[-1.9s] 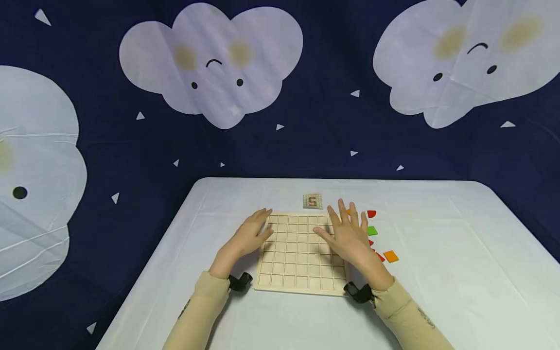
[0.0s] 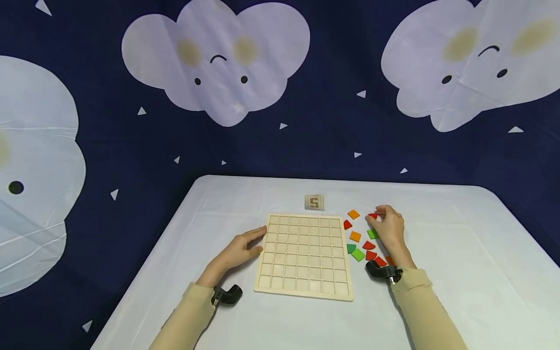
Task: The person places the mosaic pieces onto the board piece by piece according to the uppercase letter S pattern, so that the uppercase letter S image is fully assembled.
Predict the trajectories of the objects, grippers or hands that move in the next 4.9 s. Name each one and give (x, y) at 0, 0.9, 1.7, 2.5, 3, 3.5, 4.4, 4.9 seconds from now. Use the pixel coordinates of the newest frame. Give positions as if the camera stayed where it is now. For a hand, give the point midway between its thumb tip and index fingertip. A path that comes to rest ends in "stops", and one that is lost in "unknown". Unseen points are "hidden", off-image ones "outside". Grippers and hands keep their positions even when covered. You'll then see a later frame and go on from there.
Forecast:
red quarter-circle tile: (373, 216) (362, 199) (321, 210) (314, 227) stops
right hand: (375, 213) (364, 197) (321, 210) (312, 225) (311, 227) (315, 219) (351, 202) (359, 202)

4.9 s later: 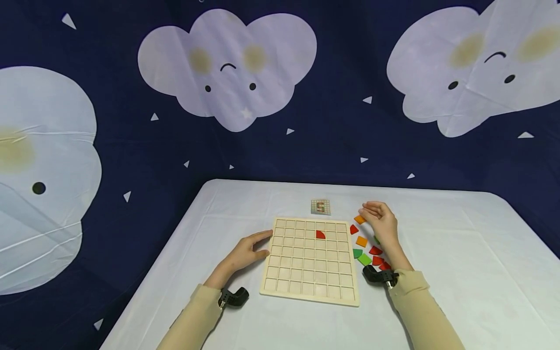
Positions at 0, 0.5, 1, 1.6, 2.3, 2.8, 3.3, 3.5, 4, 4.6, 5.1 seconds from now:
orange square tile: (360, 220) (360, 220) (360, 220) (359, 217) (342, 209) (321, 213) (314, 224) (313, 229) (310, 233) stops
right hand: (365, 206) (365, 215) (363, 219) (363, 215) (346, 209) (325, 213) (316, 224) (315, 229) (312, 233) (320, 221) (354, 213)

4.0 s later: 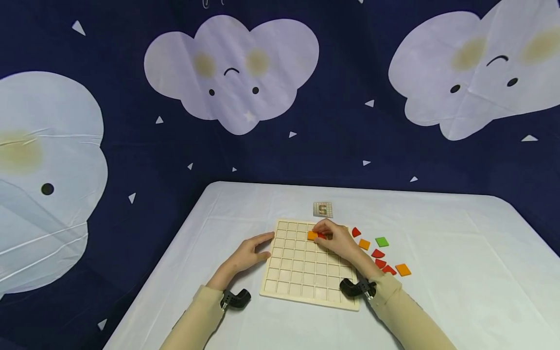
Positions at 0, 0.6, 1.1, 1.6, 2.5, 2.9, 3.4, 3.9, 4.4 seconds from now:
red quarter-circle tile: (356, 232) (356, 232) (356, 232) (356, 232) (356, 232) (357, 233) (357, 223) (339, 224) (312, 223)
right hand: (315, 235) (322, 223) (356, 215) (358, 226) (358, 230) (359, 231) (359, 223) (342, 222) (314, 222)

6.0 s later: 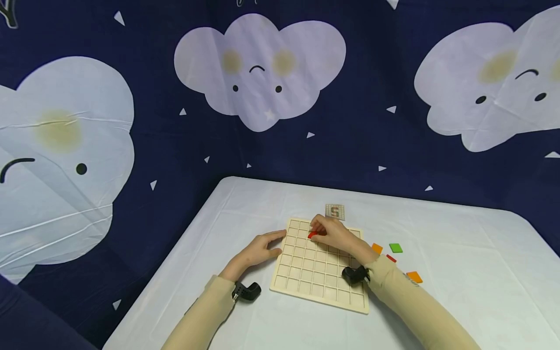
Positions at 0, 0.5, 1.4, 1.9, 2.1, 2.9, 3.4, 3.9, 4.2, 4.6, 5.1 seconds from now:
light green square tile: (396, 248) (396, 248) (396, 248) (396, 248) (396, 248) (396, 248) (398, 242) (377, 225) (350, 221) (321, 225) (313, 232)
right hand: (312, 233) (315, 219) (376, 227) (401, 235) (405, 239) (400, 248) (403, 241) (381, 224) (354, 221) (325, 224) (316, 233)

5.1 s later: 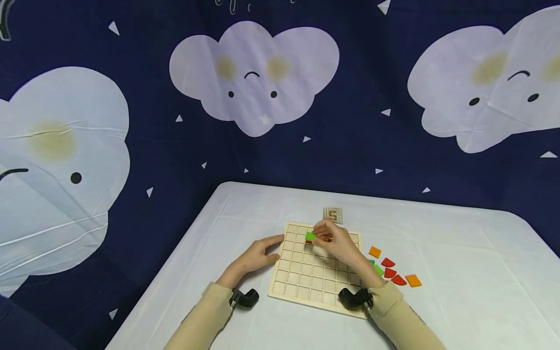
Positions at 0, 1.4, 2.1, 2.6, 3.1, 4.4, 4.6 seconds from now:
light green square tile: (311, 236) (309, 248) stops
red quarter-circle tile: (388, 262) (388, 262) (388, 262) (388, 262) (388, 262) (391, 246) (395, 239)
right hand: (314, 237) (313, 238) (367, 217) (387, 232) (392, 254) (396, 248) (400, 242)

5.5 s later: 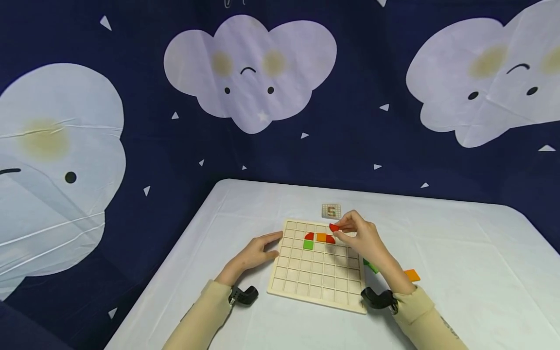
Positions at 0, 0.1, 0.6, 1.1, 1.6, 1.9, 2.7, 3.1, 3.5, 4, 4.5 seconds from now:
red quarter-circle tile: (334, 227) (328, 230) (313, 236) (308, 247) (306, 251) stops
right hand: (339, 230) (333, 232) (316, 239) (310, 248) (308, 254) (308, 255) (309, 238) (348, 232) (378, 235) (380, 240) (378, 247)

